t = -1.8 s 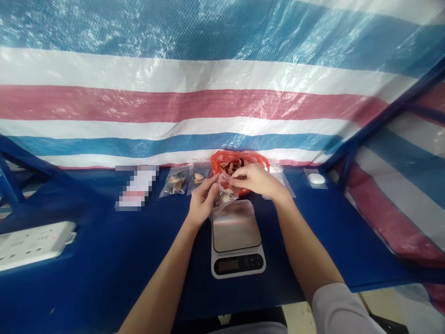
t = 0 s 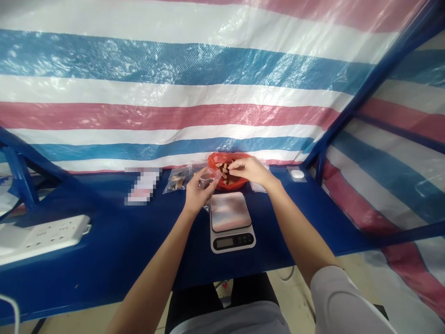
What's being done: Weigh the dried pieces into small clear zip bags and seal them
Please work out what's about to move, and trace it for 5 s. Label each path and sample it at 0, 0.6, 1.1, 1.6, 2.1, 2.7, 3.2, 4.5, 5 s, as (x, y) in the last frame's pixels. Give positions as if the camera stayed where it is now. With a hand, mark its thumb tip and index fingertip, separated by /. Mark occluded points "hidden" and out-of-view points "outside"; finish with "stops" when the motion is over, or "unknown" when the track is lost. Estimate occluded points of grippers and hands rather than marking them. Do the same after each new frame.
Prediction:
dried brown slice: hidden hidden hidden hidden (230, 178) (228, 172) (215, 180) hidden hidden
left hand: (217, 181)/(209, 168) (217, 184)/(210, 172) (217, 185)/(211, 173) (217, 185)/(211, 173) (217, 186)/(212, 174) (218, 186)/(212, 174) (221, 191)/(215, 174) (221, 191)/(212, 172) (218, 188)/(208, 171)
right hand: (230, 173)/(226, 172) (232, 184)/(233, 183) (231, 181)/(230, 181) (232, 178)/(229, 177) (232, 177)/(230, 177) (231, 172)/(227, 172) (217, 180)/(215, 185) unknown

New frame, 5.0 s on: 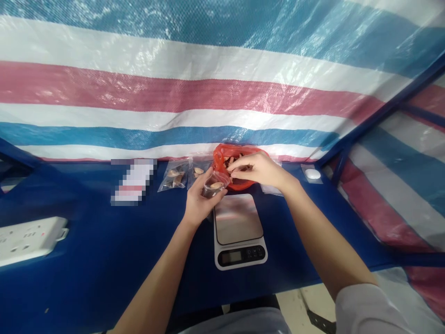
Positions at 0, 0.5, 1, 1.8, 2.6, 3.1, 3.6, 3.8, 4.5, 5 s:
clear zip bag of dried pieces: (215, 187) (212, 187) (212, 186) (213, 186) (214, 188) (215, 189) (214, 189) (213, 189) (215, 196) (211, 195)
dried brown slice: hidden hidden hidden hidden (238, 169) (219, 181) (214, 185) (215, 186) hidden hidden
left hand: (225, 190)/(213, 167) (223, 189)/(212, 166) (223, 189)/(212, 166) (224, 189)/(213, 167) (224, 191)/(215, 168) (227, 193)/(219, 170) (227, 192)/(217, 169) (227, 191)/(215, 167) (205, 183)/(210, 171) (208, 175)/(210, 179)
right hand: (233, 174)/(226, 173) (239, 175)/(234, 173) (239, 174)/(235, 174) unknown

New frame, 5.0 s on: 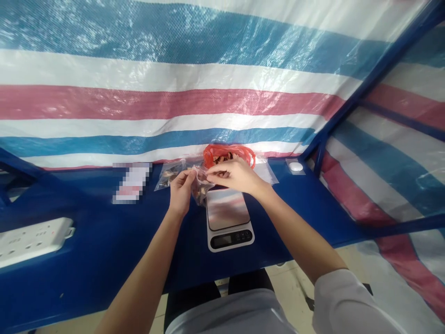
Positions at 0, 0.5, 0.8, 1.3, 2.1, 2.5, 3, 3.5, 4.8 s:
clear zip bag of dried pieces: (201, 188) (206, 187) (218, 190) (229, 201) (227, 198) (227, 198) (227, 198) (227, 198) (231, 203)
left hand: (197, 171)/(199, 176) (217, 195)/(201, 168) (217, 203)/(214, 178) (220, 209)/(219, 190) (200, 198)/(201, 188) (201, 201)/(201, 187) (202, 202)/(201, 188) (201, 201)/(201, 188) (215, 200)/(217, 190)
right hand: (207, 178)/(206, 177) (212, 177)/(211, 181) (230, 183)/(228, 182) (249, 194)/(247, 193) (257, 194)/(253, 187) (255, 195)/(252, 186) (255, 196)/(253, 186) (255, 196)/(252, 186) (252, 196)/(250, 186)

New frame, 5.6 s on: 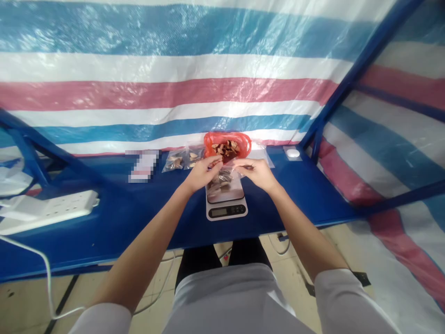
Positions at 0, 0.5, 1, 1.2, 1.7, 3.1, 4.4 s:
left hand: (224, 164)/(224, 159) (228, 157)/(229, 156) (221, 153)/(218, 158) (218, 153)/(215, 157) (216, 152)/(216, 155) (213, 160)/(212, 164) (217, 162)/(216, 163)
right hand: (235, 169)/(231, 163) (231, 157)/(227, 153) (236, 149)/(235, 147) (231, 148)/(229, 151) (231, 152)/(229, 156) (228, 159)/(228, 163) (225, 161)/(226, 166)

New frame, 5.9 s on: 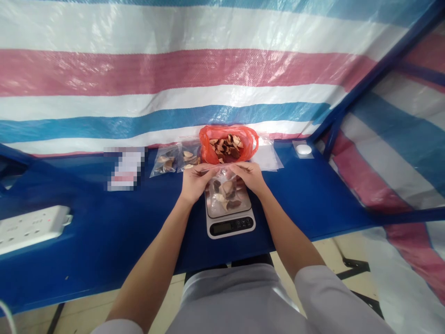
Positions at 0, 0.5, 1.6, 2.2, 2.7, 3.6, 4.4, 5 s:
left hand: (219, 169)/(218, 168) (221, 169)/(219, 168) (215, 166)/(214, 166) (214, 166)/(213, 169) (216, 167)/(215, 169) (214, 166)/(212, 168) (217, 169)/(217, 168) (210, 166)/(211, 167)

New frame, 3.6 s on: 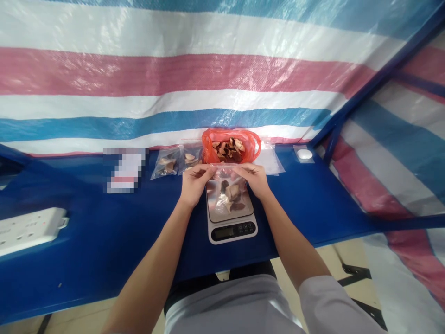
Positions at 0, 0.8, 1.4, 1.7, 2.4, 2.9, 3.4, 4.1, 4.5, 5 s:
clear zip bag of dried pieces: (227, 190) (226, 192) (225, 190) (220, 185) (172, 157) (160, 147) (168, 155) (168, 159) (167, 158) (173, 158)
left hand: (217, 168)/(215, 171) (221, 172)/(220, 170) (213, 168)/(214, 169) (204, 163)/(207, 167) (147, 158)/(148, 153) (147, 162)/(146, 154) (165, 169)/(165, 155) (168, 169)/(166, 155) (167, 168)/(165, 155) (182, 174)/(183, 161)
right hand: (233, 168)/(232, 172) (232, 170)/(229, 174) (233, 169)/(230, 170) (227, 165)/(225, 166) (169, 139)/(170, 142) (156, 125)/(155, 124) (172, 143)/(169, 144) (170, 158)/(166, 154) (171, 156)/(166, 148) (221, 167)/(212, 161)

